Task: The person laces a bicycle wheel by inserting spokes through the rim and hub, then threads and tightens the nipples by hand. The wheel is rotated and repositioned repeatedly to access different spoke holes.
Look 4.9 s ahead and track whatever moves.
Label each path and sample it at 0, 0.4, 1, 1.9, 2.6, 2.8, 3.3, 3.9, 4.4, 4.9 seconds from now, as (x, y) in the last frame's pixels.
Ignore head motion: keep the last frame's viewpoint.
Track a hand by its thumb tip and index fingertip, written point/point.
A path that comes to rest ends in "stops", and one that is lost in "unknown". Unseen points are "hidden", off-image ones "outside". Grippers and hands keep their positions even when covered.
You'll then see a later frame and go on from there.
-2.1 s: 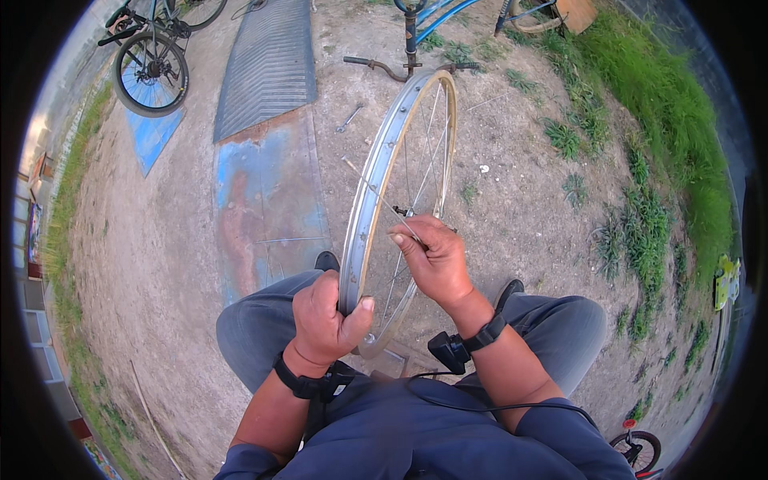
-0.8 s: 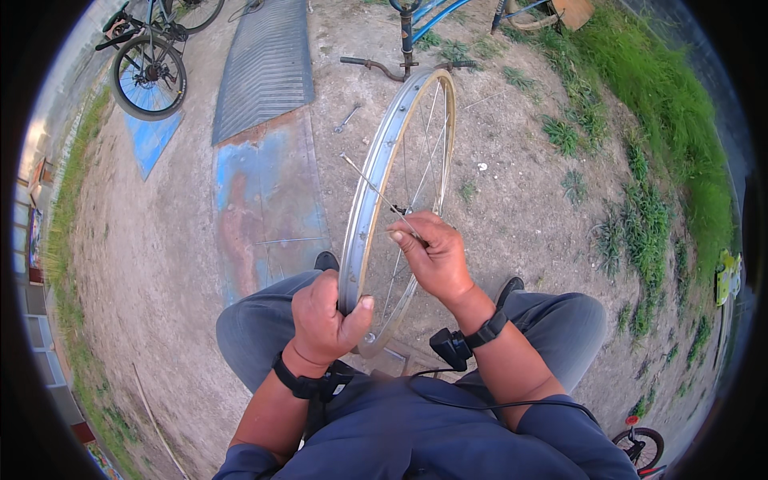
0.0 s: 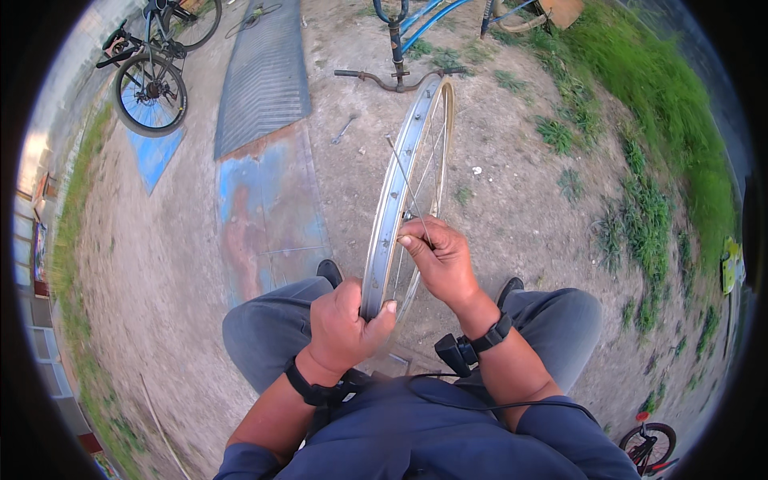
silver spoked bicycle wheel without tire: (408, 212) (407, 236) (411, 236) (423, 240) stops
left hand: (393, 304)/(366, 299) (386, 326)/(369, 316) (285, 300)/(285, 288) (381, 252)/(390, 242) (386, 252)/(388, 243) (385, 251)/(387, 243) (383, 248)/(387, 239) (381, 248)/(387, 238) (388, 249)/(396, 236) (394, 250)/(399, 237)

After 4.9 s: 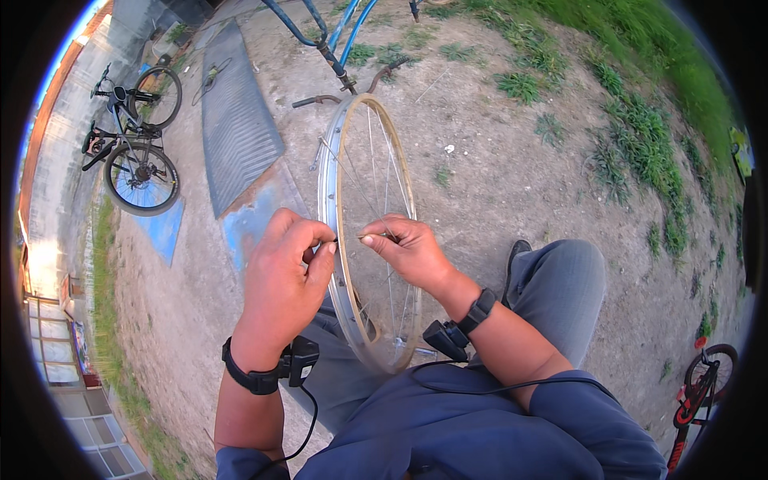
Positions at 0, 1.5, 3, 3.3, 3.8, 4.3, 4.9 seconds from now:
thin metal spoke: (358, 188) (344, 191) (338, 194) (348, 188) (353, 180) (360, 175) (392, 165)
left hand: (330, 252)/(328, 239) (320, 249)/(321, 238) (321, 249)/(321, 238) (322, 247)/(321, 238) (322, 249)/(323, 239) (320, 242)/(320, 232) (367, 236)/(359, 223)
right hand: (364, 242)/(361, 237) (358, 240)/(356, 234) (357, 240)/(353, 236) (357, 238)/(355, 233) (357, 239)/(358, 235) (362, 236)/(362, 232) (381, 234)/(381, 228)

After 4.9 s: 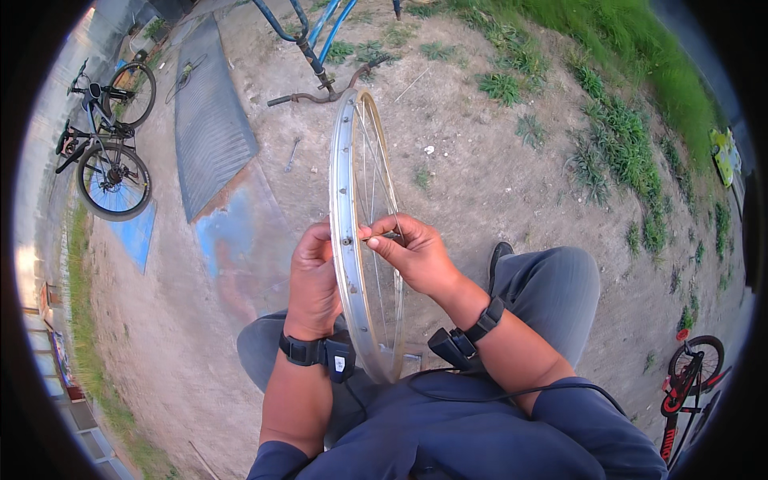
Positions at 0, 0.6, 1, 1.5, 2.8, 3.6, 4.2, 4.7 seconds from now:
silver spoked bicycle wheel without tire: (366, 230) (370, 232) (377, 234) (382, 235) (371, 227) stops
thin metal spoke: (379, 169) (399, 105) (360, 132) (363, 129) (354, 127) (363, 146) (370, 140) (342, 183)
left hand: (355, 247)/(347, 233) (373, 242)/(369, 228) (382, 237)/(382, 230) (395, 240)/(393, 230) (403, 246)/(393, 231) (413, 247)/(406, 230) (406, 235)/(405, 226) (405, 233)/(402, 224)
right hand: (367, 242)/(367, 236) (375, 216)/(378, 189) (365, 226)/(378, 191) (382, 225)/(384, 206) (389, 220)/(388, 216) (404, 241)/(396, 210) (406, 234)/(401, 214) (415, 244)/(401, 225)

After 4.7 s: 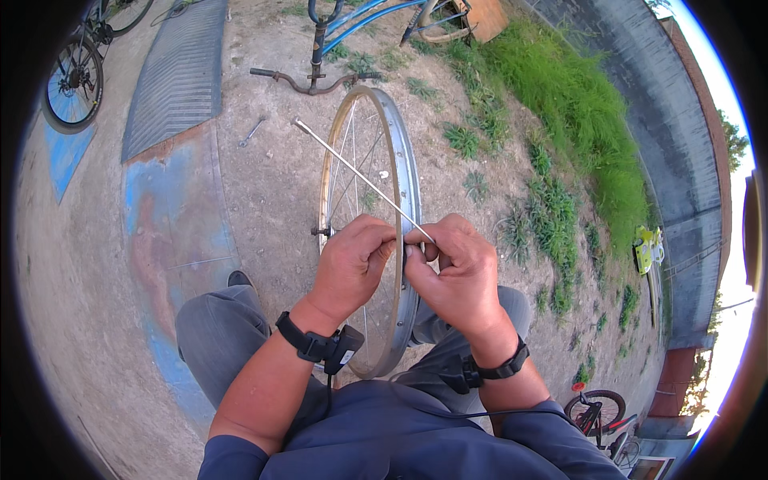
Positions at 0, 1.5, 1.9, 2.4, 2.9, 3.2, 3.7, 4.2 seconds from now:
silver spoked bicycle wheel without tire: (370, 229) (354, 227) (354, 227) (351, 228) (347, 228) (321, 225) (294, 198) (289, 186)
thin metal spoke: (364, 179) (337, 198) (335, 197) (338, 219) (371, 201) (481, 157) (474, 176) (476, 181)
left hand: (393, 244)/(394, 235) (407, 289)/(414, 275) (405, 287)/(413, 274) (406, 286)/(415, 269) (407, 281)/(417, 265) (315, 237)/(332, 216) (207, 170)/(218, 154) (211, 140)/(193, 131)
right hand: (415, 256)/(412, 235) (408, 232)/(406, 216) (408, 231)/(404, 213) (412, 235)/(403, 216) (422, 229)/(423, 207) (458, 213)/(459, 198) (456, 210)/(449, 204) (462, 212)/(451, 207)

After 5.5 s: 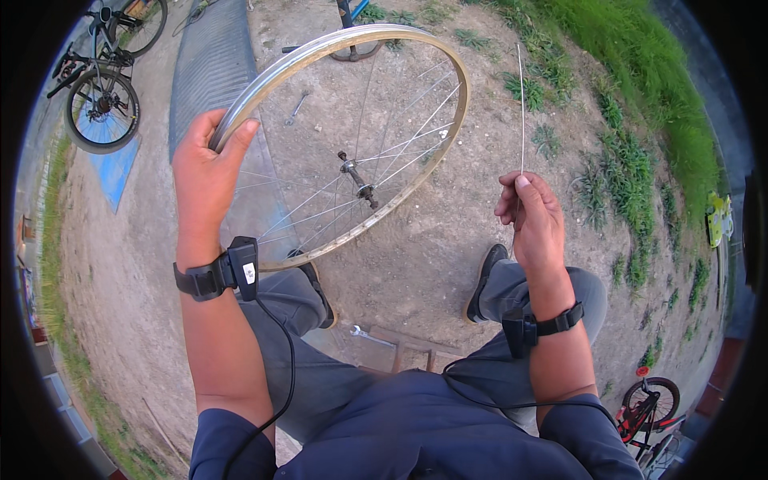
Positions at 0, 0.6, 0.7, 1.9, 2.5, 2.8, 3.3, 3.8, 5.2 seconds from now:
silver spoked bicycle wheel without tire: (340, 152) (345, 164) (347, 165) (431, 253) (431, 251) (430, 255) (420, 249) (400, 237) (397, 235)
thin metal spoke: (523, 138) (511, 151) (508, 152) (465, 198) (420, 183) (389, 275) (344, 285) (382, 302) (385, 303)
left hand: (252, 123)/(235, 119) (274, 131)/(261, 109) (276, 138)/(264, 113) (437, 325)/(441, 309) (343, 312)/(353, 291) (295, 325)/(299, 311) (263, 329)/(263, 315) (321, 352)/(310, 349) (325, 362)/(316, 355)
right hand: (521, 178)/(502, 179) (497, 177)/(486, 167) (494, 177)/(483, 166) (445, 238)/(416, 241) (451, 249)/(443, 224) (499, 227)/(457, 222) (456, 228)/(439, 217) (515, 201)/(494, 194) (514, 190)/(494, 187)

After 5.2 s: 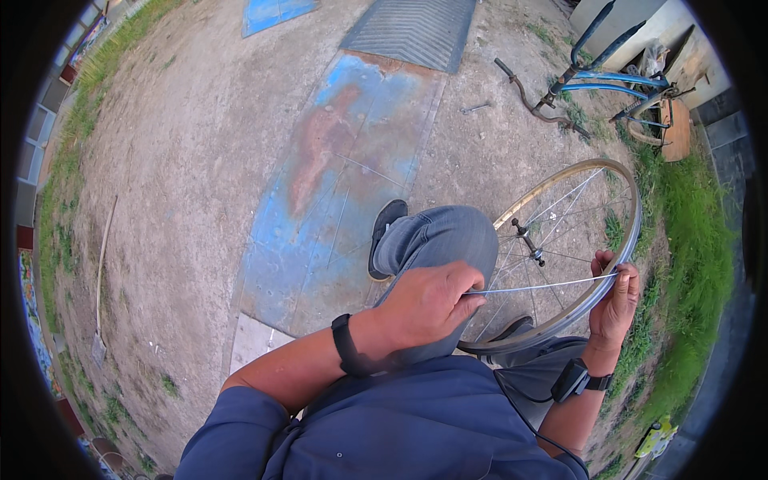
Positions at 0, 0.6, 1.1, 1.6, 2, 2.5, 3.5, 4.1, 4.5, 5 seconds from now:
silver spoked bicycle wheel without tire: (546, 253) (548, 253) (556, 257) (561, 258) (562, 259) (561, 258) (574, 259) (584, 256) stops
thin metal spoke: (540, 286) (544, 285) (535, 268) (542, 258) (545, 256) (549, 255) (511, 223) (512, 236) stops
left hand: (479, 299)/(477, 289) (487, 303)/(485, 294) (476, 277)/(471, 265) (490, 257)/(485, 250) (491, 252)/(489, 246) (498, 251)/(495, 242) (490, 212)/(488, 209) (492, 228)/(493, 224) stops
right hand: (626, 275)/(618, 267) (624, 274)/(618, 267) (608, 269)/(603, 262) (605, 267)/(599, 257) (606, 268)/(600, 259) (608, 271)/(601, 262) (626, 297)/(617, 290) (630, 311)/(623, 304) stops

